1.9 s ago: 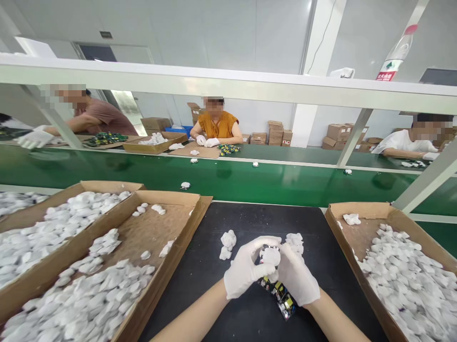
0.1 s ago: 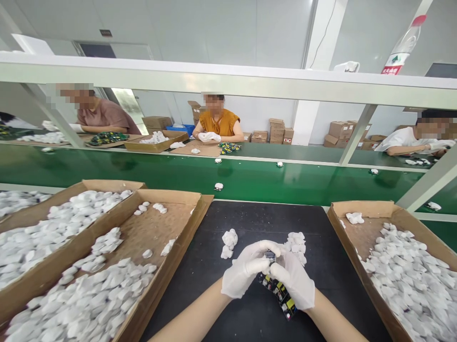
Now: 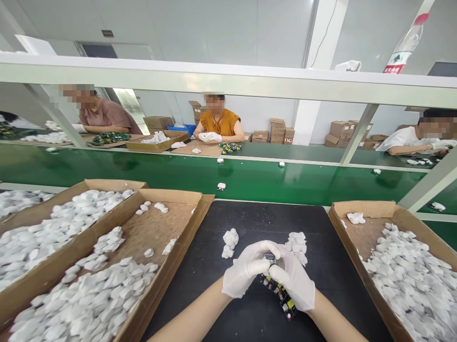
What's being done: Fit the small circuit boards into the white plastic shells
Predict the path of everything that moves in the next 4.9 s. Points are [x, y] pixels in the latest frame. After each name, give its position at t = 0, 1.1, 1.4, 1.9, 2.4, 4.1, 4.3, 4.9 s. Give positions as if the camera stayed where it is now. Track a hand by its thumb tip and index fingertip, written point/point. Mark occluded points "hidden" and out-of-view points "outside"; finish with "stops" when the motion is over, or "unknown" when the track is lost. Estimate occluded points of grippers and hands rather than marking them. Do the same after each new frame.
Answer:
white plastic shell: hidden [273, 251] [277, 259] [278, 259] [278, 260] [274, 261] [274, 251] [277, 262]
left hand: [273, 264]/[278, 260] [277, 265]/[276, 238] [276, 272]/[280, 246] [279, 276]/[280, 245] [278, 274]/[279, 245] [273, 261]/[282, 248] [280, 267]/[277, 235] [284, 276]/[283, 246]
right hand: [266, 264]/[261, 263] [278, 243]/[261, 259] [278, 246]/[272, 263] [283, 242]/[274, 255] unknown

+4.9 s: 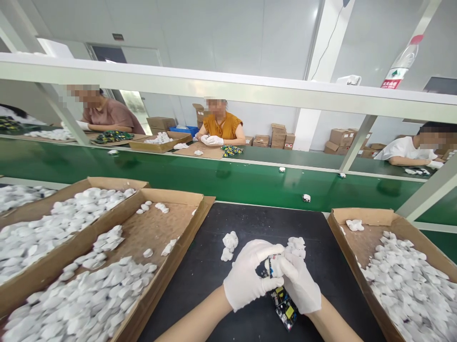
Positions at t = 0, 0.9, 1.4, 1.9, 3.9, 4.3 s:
small circuit board: [270, 268] [262, 266] [278, 257] [284, 256] [285, 258] [291, 263]
white plastic shell: [276, 266] [269, 261] [280, 258] [283, 261] [286, 263] [294, 260]
left hand: [283, 280]/[283, 250] [282, 271]/[280, 251] [279, 263]/[284, 245] [270, 251]/[281, 248] [271, 255]/[280, 246] [280, 266]/[280, 249]

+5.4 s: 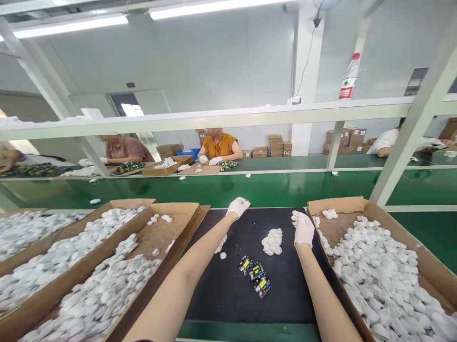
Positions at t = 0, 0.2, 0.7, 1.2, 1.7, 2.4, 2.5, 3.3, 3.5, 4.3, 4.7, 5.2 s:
small circuit board: [241, 201] [246, 201] [263, 213] [263, 213] [263, 213] [263, 213] [263, 213] [263, 213] [263, 213] [263, 213] [263, 213] hidden
white plastic shell: [242, 200] [246, 200] [263, 212] [263, 212] [263, 212] [263, 212] [263, 212] [263, 212] [263, 212] [263, 212] [263, 212] hidden
right hand: [299, 213]/[294, 213] [299, 213]/[296, 214] [276, 229]/[274, 228] [277, 229]/[277, 230] [276, 233]/[275, 228] [274, 232]/[272, 227] [274, 231]/[272, 227] [285, 216]/[281, 217] [288, 214]/[285, 215] unknown

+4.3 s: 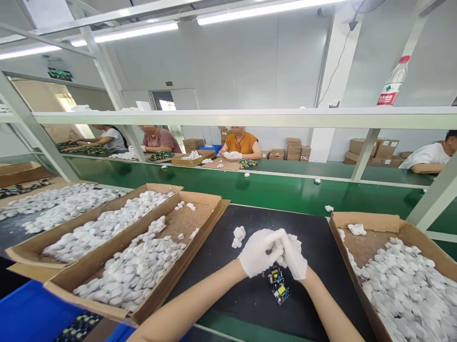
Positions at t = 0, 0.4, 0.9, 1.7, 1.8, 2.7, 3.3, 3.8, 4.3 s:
small circuit board: [275, 276] [275, 276] [272, 271] [268, 240] [267, 239] [268, 238] [269, 244] [267, 244] [269, 248]
white plastic shell: hidden hidden hidden [275, 253] [274, 253] hidden hidden [271, 242] [272, 245]
left hand: [277, 247]/[282, 233] [273, 250]/[275, 229] [273, 287]/[282, 269] [270, 250]/[269, 227] [270, 249]/[268, 228] [271, 245]/[269, 228] [272, 250]/[273, 233] stops

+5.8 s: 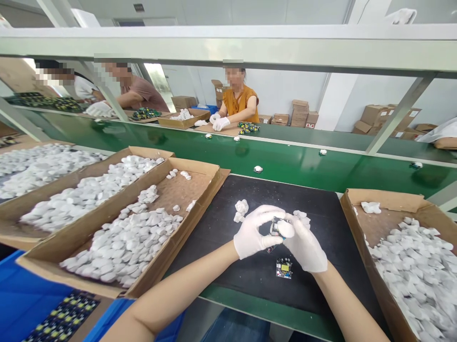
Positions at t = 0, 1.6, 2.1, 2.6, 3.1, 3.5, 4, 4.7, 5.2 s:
white plastic shell: [285, 228] [278, 222] [281, 226] [277, 219] [274, 220] stops
left hand: [286, 243]/[287, 217] [278, 226]/[283, 215] [287, 239]/[288, 219] [281, 226]/[283, 211] [278, 224]/[282, 208] [280, 225]/[285, 208] [282, 227]/[283, 207] [284, 229]/[277, 215] [283, 231]/[274, 215]

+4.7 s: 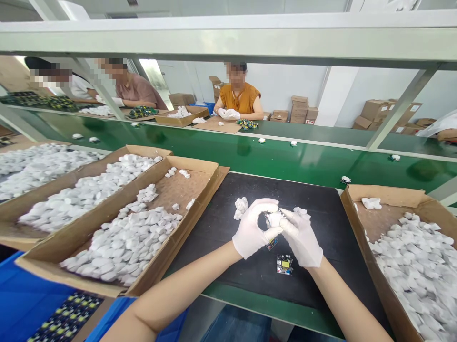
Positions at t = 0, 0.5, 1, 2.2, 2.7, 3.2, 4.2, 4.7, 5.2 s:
left hand: [284, 226]/[277, 212] [283, 228]/[273, 213] [273, 223]/[278, 204] [287, 238]/[284, 213] [284, 235]/[286, 213] [285, 234]/[285, 213] [286, 240]/[287, 217] [286, 233]/[287, 213] [285, 228]/[283, 207]
right hand: [278, 219]/[272, 212] [279, 219]/[274, 213] [278, 220]/[277, 216] [280, 217]/[275, 219] [286, 213]/[276, 218] unknown

